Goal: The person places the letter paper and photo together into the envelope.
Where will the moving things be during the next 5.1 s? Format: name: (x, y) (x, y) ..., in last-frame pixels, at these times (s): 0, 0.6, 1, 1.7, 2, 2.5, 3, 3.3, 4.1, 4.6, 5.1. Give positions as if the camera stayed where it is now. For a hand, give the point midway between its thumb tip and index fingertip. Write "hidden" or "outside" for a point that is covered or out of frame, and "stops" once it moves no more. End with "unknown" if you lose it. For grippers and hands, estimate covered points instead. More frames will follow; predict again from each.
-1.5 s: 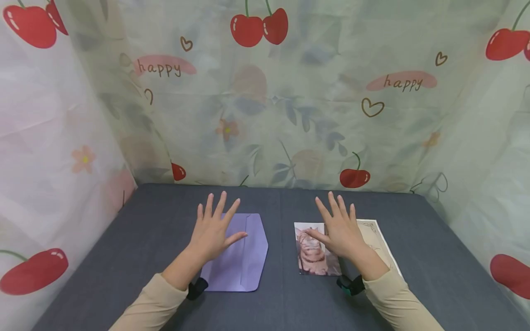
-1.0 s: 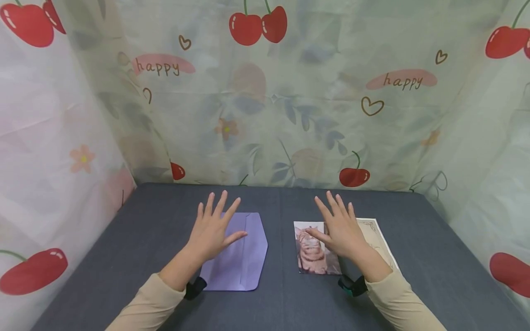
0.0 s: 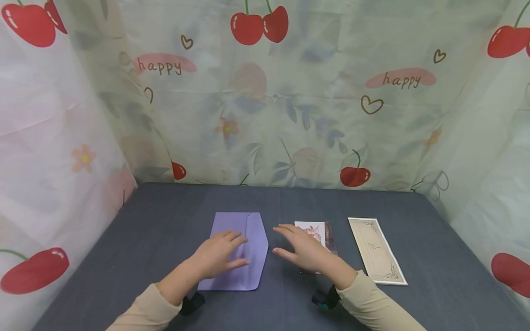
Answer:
left hand: (249, 248) (251, 266) (251, 269) (248, 272) (246, 274) (246, 275) (240, 276) stops
right hand: (274, 236) (258, 250) (257, 253) (257, 257) unknown

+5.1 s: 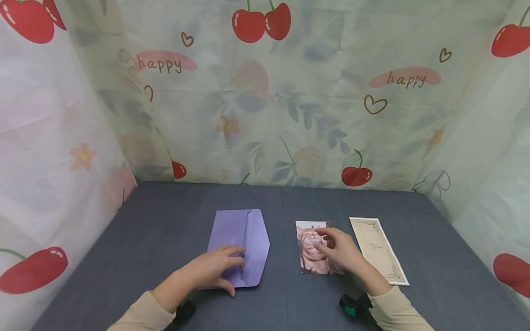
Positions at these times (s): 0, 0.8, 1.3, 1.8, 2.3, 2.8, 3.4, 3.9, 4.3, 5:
cat photo: (314, 248) (318, 246) (318, 246) (317, 245) (316, 243) (312, 238) (308, 235) (305, 234) (299, 235) (290, 236)
right hand: (314, 235) (331, 236) (330, 239) (332, 235) (332, 230) (329, 226) (325, 223) (322, 222) (316, 222) (307, 222)

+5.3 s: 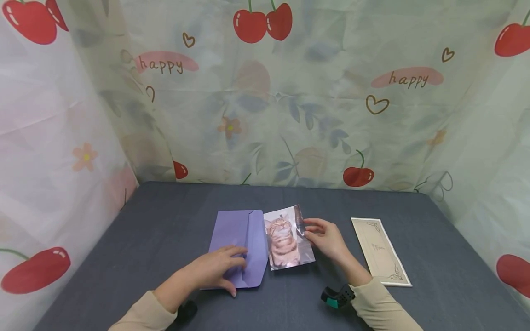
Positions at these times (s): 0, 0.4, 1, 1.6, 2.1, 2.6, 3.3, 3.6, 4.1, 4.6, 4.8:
cat photo: (287, 238) (281, 239) (276, 241) (272, 242) (268, 242) (264, 243) (259, 243) (257, 243) stops
right hand: (304, 224) (298, 225) (291, 227) (287, 228) (283, 230) (279, 230) (271, 231) (269, 231) (266, 230) (263, 232) (261, 233)

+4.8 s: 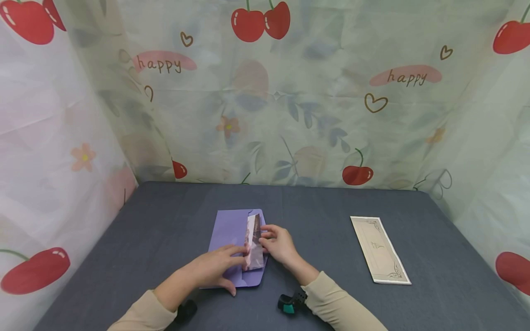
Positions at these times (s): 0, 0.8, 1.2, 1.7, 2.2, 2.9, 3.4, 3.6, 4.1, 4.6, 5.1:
right hand: (261, 232) (255, 234) (253, 235) (250, 236) (249, 236) (249, 237) (257, 234) (264, 234) (294, 230) (340, 225) (373, 225)

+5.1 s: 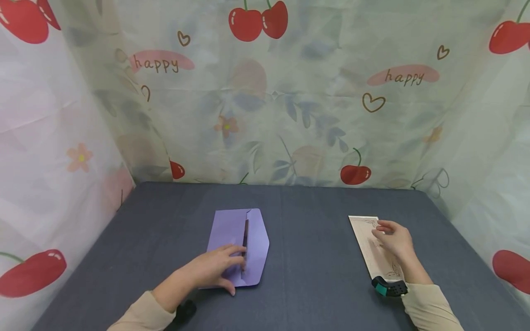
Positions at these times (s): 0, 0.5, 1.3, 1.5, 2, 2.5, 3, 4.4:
cream letter paper with ornate border: (374, 247) (376, 247) (376, 248) (375, 248) (373, 247) (369, 243) (358, 238) (323, 236)
right hand: (372, 225) (385, 233) (384, 238) (384, 238) (382, 238) (377, 233) (366, 225) (332, 222)

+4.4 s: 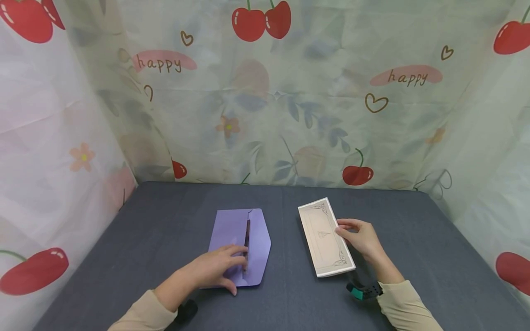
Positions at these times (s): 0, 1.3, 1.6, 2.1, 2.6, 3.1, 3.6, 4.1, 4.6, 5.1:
cream letter paper with ornate border: (325, 236) (305, 239) (300, 240) (292, 242) (288, 243) (281, 243) (277, 244) (273, 243) (271, 242) (268, 242)
right hand: (334, 223) (314, 225) (309, 226) (303, 227) (298, 228) (291, 229) (287, 229) (284, 227) (280, 228) (278, 228)

